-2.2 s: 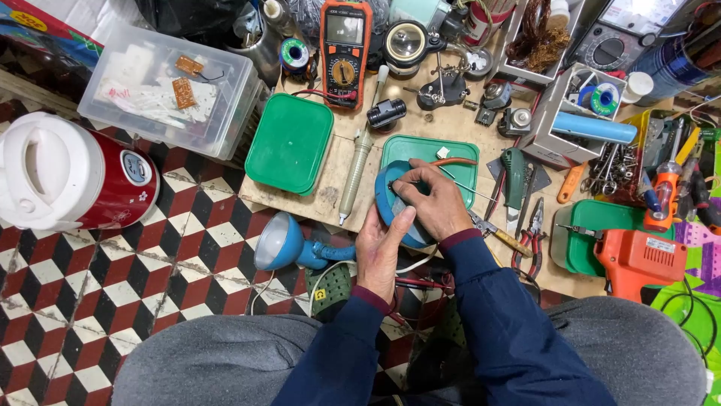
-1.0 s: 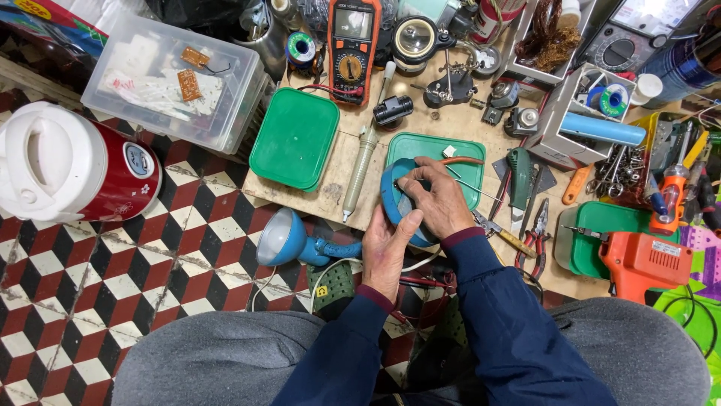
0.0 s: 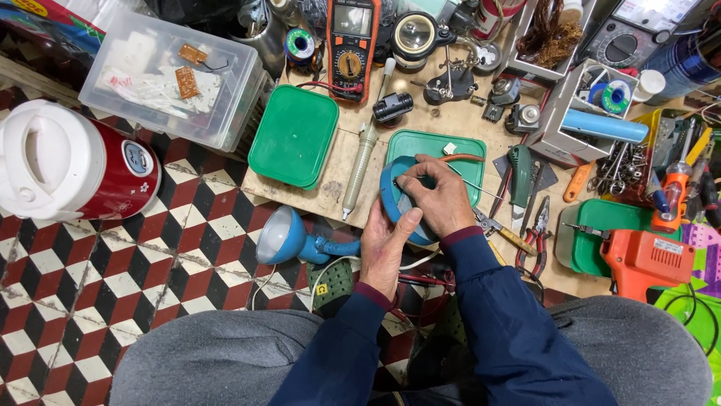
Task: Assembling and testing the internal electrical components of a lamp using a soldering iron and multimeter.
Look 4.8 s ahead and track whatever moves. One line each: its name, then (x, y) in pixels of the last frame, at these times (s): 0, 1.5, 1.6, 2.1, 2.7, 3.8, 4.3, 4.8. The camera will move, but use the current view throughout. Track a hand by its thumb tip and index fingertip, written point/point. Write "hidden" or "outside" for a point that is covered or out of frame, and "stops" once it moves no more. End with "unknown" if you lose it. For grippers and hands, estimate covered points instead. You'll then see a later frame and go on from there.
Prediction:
round blue lamp base: (403, 200) (403, 197) (404, 197) (405, 197) (405, 195) (412, 201) (427, 203) (424, 201)
orange soldering gun: (647, 258) (647, 258) (647, 258) (647, 258) (647, 258) (647, 258) (647, 258) (671, 275)
left hand: (423, 213)/(392, 183) (419, 210)/(400, 182) (419, 210)/(400, 183) (416, 207)/(398, 183) (417, 206)/(399, 180) (408, 209)/(397, 182) (411, 215)/(411, 193) (407, 212)/(406, 194)
right hand: (402, 179)/(404, 175) (410, 171)/(405, 169) (413, 170)/(406, 166) (422, 173)/(415, 151) (404, 174)/(407, 166) (665, 274)/(686, 241) (659, 311)/(629, 311) (619, 282)/(596, 285)

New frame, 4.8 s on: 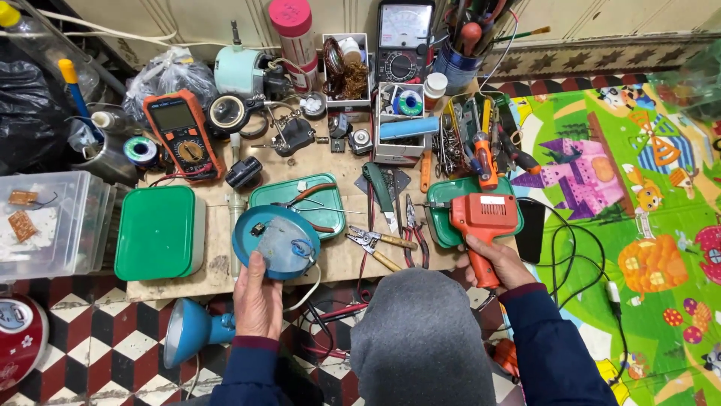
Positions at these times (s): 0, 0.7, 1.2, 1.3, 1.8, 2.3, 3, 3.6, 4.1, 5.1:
orange soldering gun: (484, 219) (423, 192) (402, 190) (409, 186) (405, 186) (400, 185) (396, 186) (391, 186) (388, 186) (484, 225)
right hand: (473, 238)/(463, 248) (413, 218)/(421, 225) (401, 220)/(407, 226) (407, 216)/(418, 224) (405, 215)/(412, 224) (404, 213)/(410, 222) (404, 214)/(411, 226) (403, 215)/(410, 227) (403, 214)/(410, 227) (472, 234)/(462, 252)

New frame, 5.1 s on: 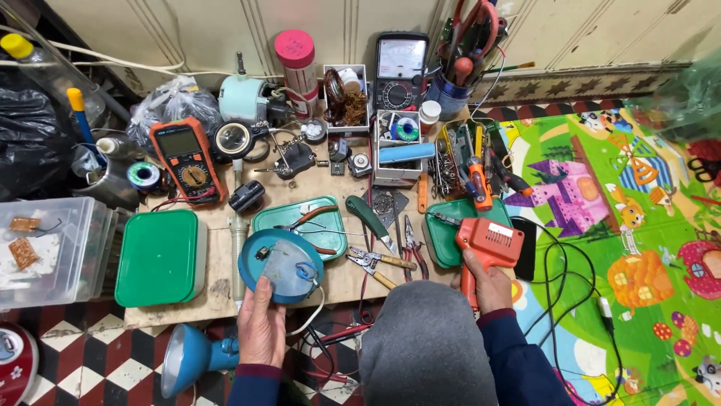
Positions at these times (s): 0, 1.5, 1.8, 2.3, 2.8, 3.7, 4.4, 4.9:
orange soldering gun: (489, 245) (410, 239) stops
long light-blue case: (407, 152) (477, 116) (495, 125) (487, 151) stops
right hand: (471, 253)/(462, 271) (486, 127)/(502, 125) (500, 137)/(518, 128) (485, 162)/(507, 173) (402, 159)/(419, 162) (420, 160)/(416, 158) (400, 198)/(395, 196) (386, 205)/(378, 208)

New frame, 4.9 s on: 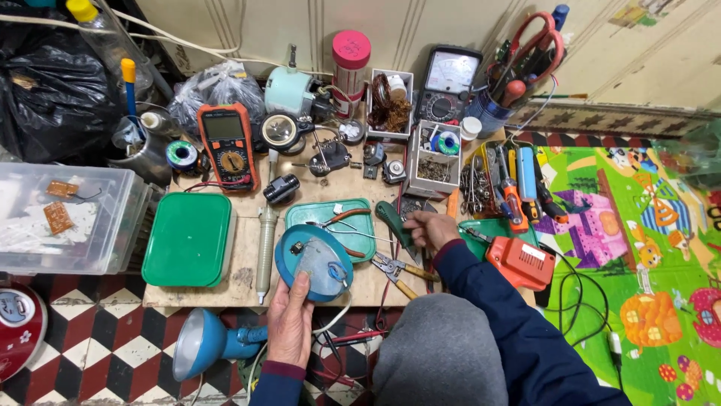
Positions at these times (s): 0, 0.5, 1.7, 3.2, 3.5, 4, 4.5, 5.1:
orange soldering gun: (520, 263) (520, 263) (493, 231) (491, 230) (490, 231) (488, 230) (471, 220) (467, 215)
right hand: (420, 213)/(410, 215) (524, 287)/(531, 292) (464, 246)/(473, 256) (463, 244)/(466, 261) (463, 243)/(466, 260) (461, 243)/(464, 259) (442, 230)/(447, 239) (438, 225)/(444, 233)

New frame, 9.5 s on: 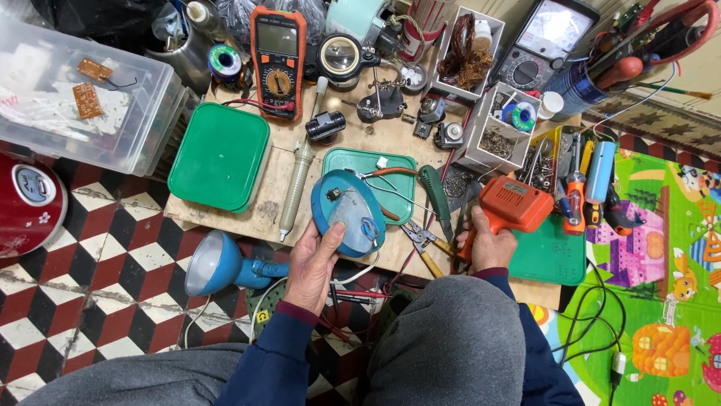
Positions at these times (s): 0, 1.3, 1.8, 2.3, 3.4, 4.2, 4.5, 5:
orange soldering gun: (515, 205) (515, 205) (516, 205) (515, 205) (520, 210) (512, 220) stops
right hand: (479, 209)/(482, 220) (480, 208)/(481, 219) (480, 207)/(483, 221) (479, 208)/(481, 220) (485, 209)/(486, 222) (477, 222)/(474, 243) (475, 228)/(470, 245) (474, 228)/(470, 245)

